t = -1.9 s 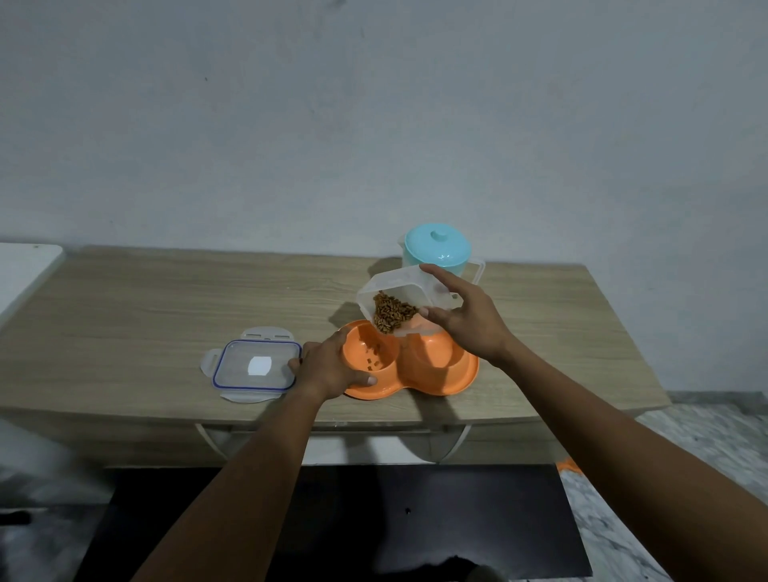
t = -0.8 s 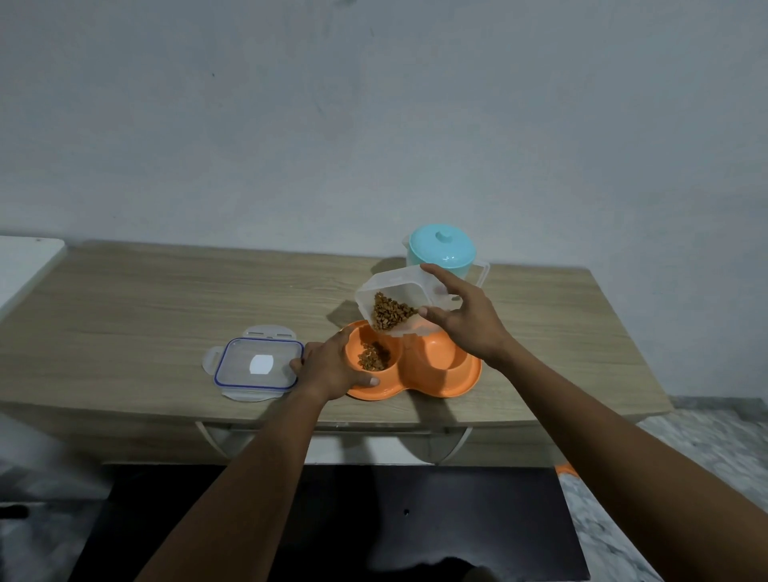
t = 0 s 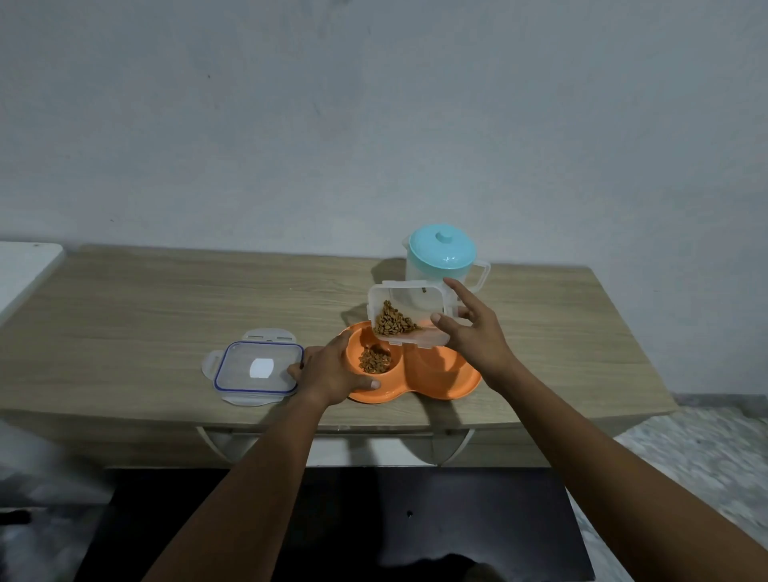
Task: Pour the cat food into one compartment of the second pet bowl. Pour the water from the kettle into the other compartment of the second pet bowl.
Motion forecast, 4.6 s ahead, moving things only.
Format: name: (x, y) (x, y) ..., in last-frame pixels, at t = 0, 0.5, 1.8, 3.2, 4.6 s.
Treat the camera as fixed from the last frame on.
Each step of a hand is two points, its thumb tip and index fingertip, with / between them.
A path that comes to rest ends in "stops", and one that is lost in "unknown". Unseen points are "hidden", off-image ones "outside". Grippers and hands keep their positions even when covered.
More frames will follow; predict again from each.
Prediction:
clear plastic cat food box: (410, 313) (380, 295) (350, 287) stops
water jug with turquoise lid: (439, 260) (439, 260) (439, 260) (517, 282) (536, 315)
left hand: (383, 381)/(360, 326) (384, 379)/(355, 324) (383, 385)/(356, 336) (405, 377)/(371, 318) (400, 376)/(363, 318)
right hand: (433, 314)/(446, 276) (401, 291)/(413, 268) (461, 258)/(462, 257) (513, 250)/(549, 277) (500, 285)/(550, 297)

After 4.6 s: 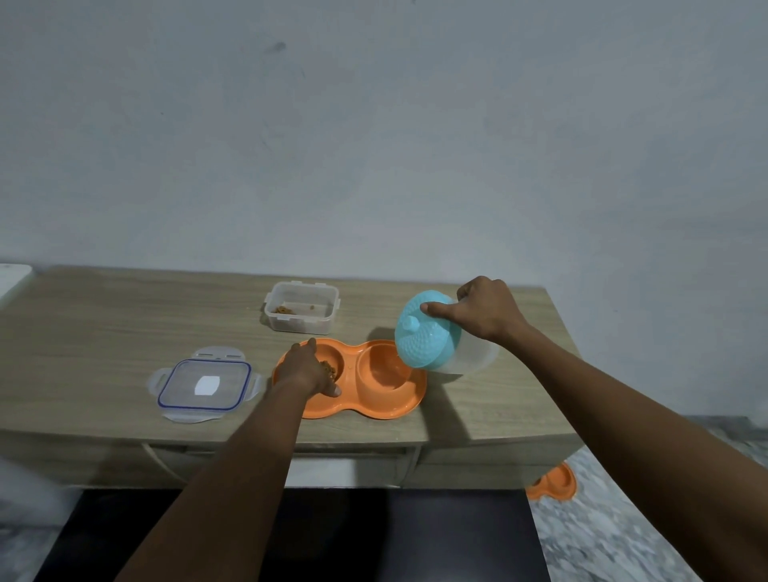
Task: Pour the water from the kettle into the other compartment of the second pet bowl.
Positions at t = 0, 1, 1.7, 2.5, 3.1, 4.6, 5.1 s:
water jug with turquoise lid: (443, 334) (446, 329) (447, 329) (448, 326) (447, 325) (435, 303) (397, 288)
right hand: (424, 305)/(470, 317) (422, 301)/(472, 310) (422, 302)/(474, 308) (422, 301)/(475, 303) (422, 300)/(474, 303) (450, 270)/(488, 298) (417, 263)/(438, 292)

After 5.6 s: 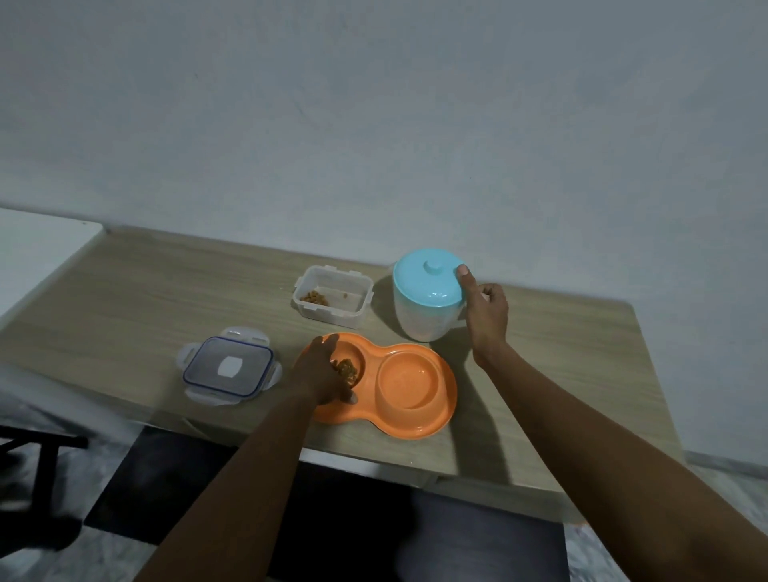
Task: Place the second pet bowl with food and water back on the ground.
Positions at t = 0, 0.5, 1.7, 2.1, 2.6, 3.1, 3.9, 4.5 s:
orange double pet bowl: (376, 384) (375, 384) (401, 391) (563, 445) outside outside (698, 539) (689, 529)
left hand: (353, 400)/(332, 333) (341, 361)/(324, 351) (337, 368)/(337, 364) (488, 416)/(481, 384) outside outside (671, 532)/(661, 519) (677, 528)/(659, 510)
right hand: (464, 268)/(469, 294) (438, 383)/(450, 389) (472, 410)/(488, 411) (669, 474)/(665, 467) outside outside (746, 558)/(743, 553) (717, 539)/(731, 541)

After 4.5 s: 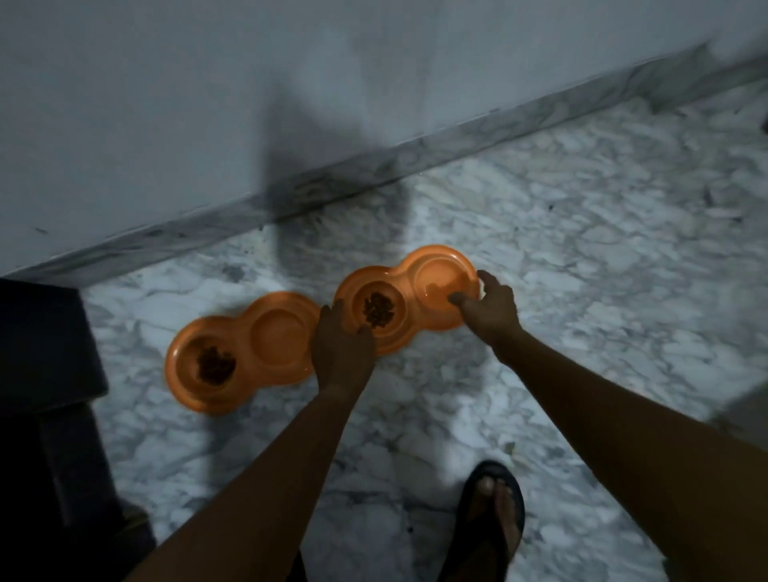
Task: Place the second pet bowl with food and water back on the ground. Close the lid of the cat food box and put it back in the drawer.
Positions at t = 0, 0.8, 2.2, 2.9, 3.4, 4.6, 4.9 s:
orange double pet bowl: (407, 300) (404, 315) stops

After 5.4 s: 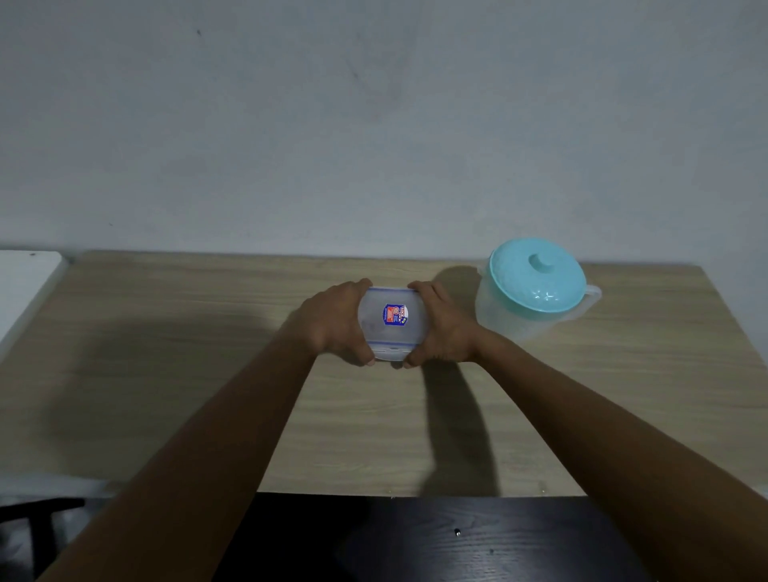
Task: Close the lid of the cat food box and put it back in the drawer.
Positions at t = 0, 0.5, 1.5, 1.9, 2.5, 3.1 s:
clear plastic cat food box: (392, 328) (391, 327) (389, 372) (334, 511) outside (312, 466)
clear lid with blue rim: (392, 318) (391, 317) (389, 360) (332, 501) (295, 578) (310, 460)
left hand: (375, 363)/(373, 300) (371, 359)/(365, 278) (372, 411)/(350, 366) outside/(280, 517) outside (295, 473)/(272, 496)
right hand: (402, 366)/(412, 288) (399, 366)/(416, 281) (413, 409)/(426, 360) (362, 566)/(383, 492) outside (334, 472)/(351, 476)

